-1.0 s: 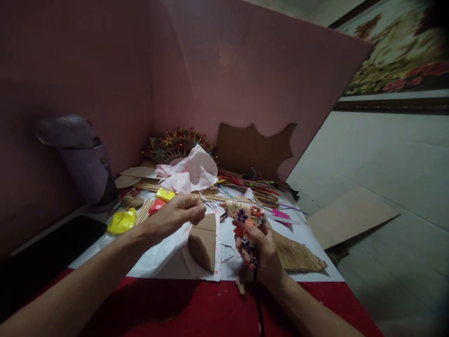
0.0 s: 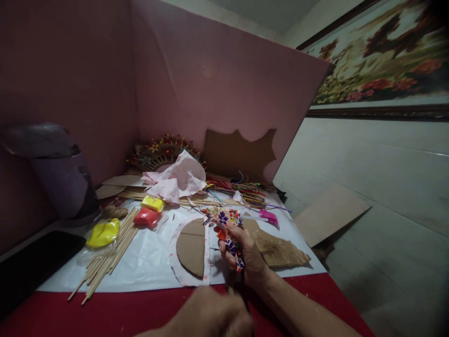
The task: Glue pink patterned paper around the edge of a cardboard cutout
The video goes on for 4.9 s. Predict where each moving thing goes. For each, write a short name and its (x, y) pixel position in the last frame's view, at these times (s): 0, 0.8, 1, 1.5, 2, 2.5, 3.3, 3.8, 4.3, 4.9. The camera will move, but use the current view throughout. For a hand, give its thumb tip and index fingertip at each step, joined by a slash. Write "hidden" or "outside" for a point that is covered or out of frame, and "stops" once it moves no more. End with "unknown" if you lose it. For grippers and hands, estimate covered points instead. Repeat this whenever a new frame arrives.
floral-patterned hot glue gun: (227, 225) (222, 230) (220, 233) (219, 234) (221, 234) (221, 235) (218, 240) (212, 245) (211, 241) (211, 238)
right hand: (229, 222)/(220, 232) (226, 228)/(219, 260) (224, 230)/(219, 265) (225, 232)/(223, 263) (228, 231)/(223, 262) (228, 232)/(223, 257) (226, 248)/(219, 269) (217, 254)/(215, 261) (215, 247)/(216, 264) (214, 245)/(215, 263)

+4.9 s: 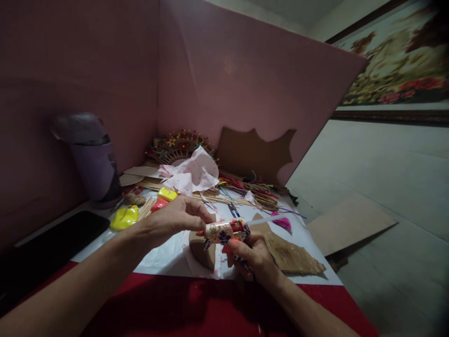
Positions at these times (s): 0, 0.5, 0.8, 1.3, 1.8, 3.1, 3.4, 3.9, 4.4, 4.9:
left hand: (211, 230)/(215, 227) (213, 225)/(212, 222) (213, 227)/(212, 222) (213, 227)/(212, 222) (222, 222)/(213, 222) (222, 224)/(212, 222) (223, 225)/(211, 222) (222, 225)/(210, 222) (222, 225)/(211, 221) (217, 230)/(213, 221)
right hand: (229, 240)/(227, 258) (226, 238)/(229, 259) (226, 238)/(230, 260) (225, 240)/(230, 258) (224, 234)/(227, 253) (223, 233)/(226, 258) (223, 233)/(225, 258) (222, 234)/(222, 256) (223, 233)/(224, 259) (231, 226)/(223, 249)

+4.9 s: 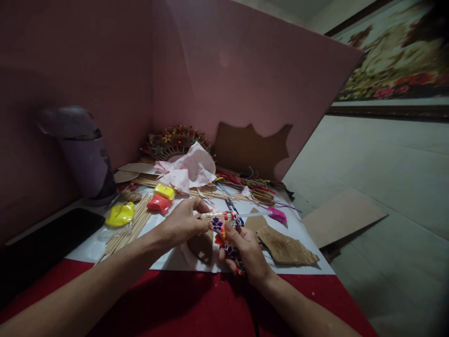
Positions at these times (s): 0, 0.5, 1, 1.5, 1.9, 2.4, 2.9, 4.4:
left hand: (214, 225)/(210, 216) (212, 226)/(210, 217) (210, 225)/(210, 217) (210, 224)/(212, 218) (209, 223)/(212, 218) (205, 224)/(214, 220) (204, 223)/(214, 218) (202, 220)/(208, 220)

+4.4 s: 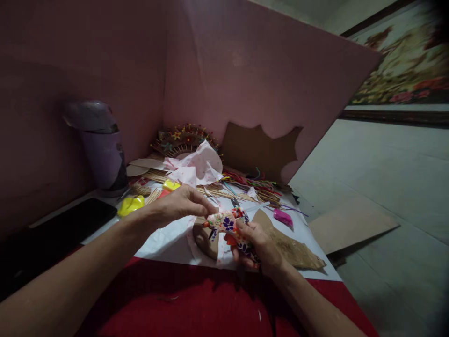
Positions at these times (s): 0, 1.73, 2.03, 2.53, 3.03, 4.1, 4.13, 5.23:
floral-patterned hot glue gun: (229, 225) (238, 230) (241, 232) (238, 234) (233, 236) stops
left hand: (211, 215)/(217, 216) outside (229, 210)/(231, 212) (224, 237)/(227, 233) (218, 244)/(218, 237) (213, 239)/(216, 238) stops
right hand: (238, 220)/(231, 246) (250, 240)/(237, 242) (251, 241)/(238, 240) (247, 242)/(238, 250) (240, 244)/(235, 251) (234, 245)/(232, 248) (235, 245)/(232, 248) (238, 242)/(233, 246)

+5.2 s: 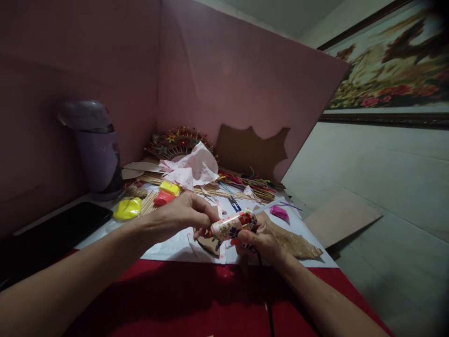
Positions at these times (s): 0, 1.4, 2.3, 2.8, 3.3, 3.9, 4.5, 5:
floral-patterned hot glue gun: (233, 227) (244, 221) (248, 232) (247, 235) (245, 220) (232, 226) (228, 225) (227, 226)
right hand: (240, 234)/(235, 240) (250, 205)/(243, 232) (237, 222)/(240, 260) (239, 223)/(239, 260) (247, 231)/(238, 233) (251, 220)/(243, 216) (253, 219)/(246, 222) (253, 220)/(246, 226)

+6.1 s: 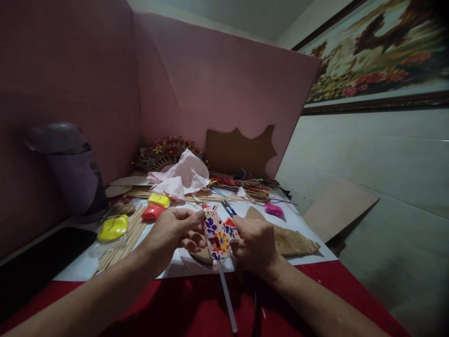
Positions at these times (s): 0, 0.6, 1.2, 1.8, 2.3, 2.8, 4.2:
floral-patterned hot glue gun: (217, 234) (212, 242) (218, 237) (218, 239) (221, 233) (221, 236) (227, 230)
left hand: (210, 212)/(204, 226) (213, 212)/(201, 230) (212, 214)/(208, 229) (208, 211)/(201, 229) (209, 216)/(202, 225) (212, 212)/(206, 229) (214, 217)/(213, 232)
right hand: (226, 234)/(235, 233) (229, 239)/(234, 240) (226, 232)/(236, 235) (226, 238)/(232, 244) (220, 244)/(228, 250) (215, 245)/(225, 252) (215, 246)/(222, 252)

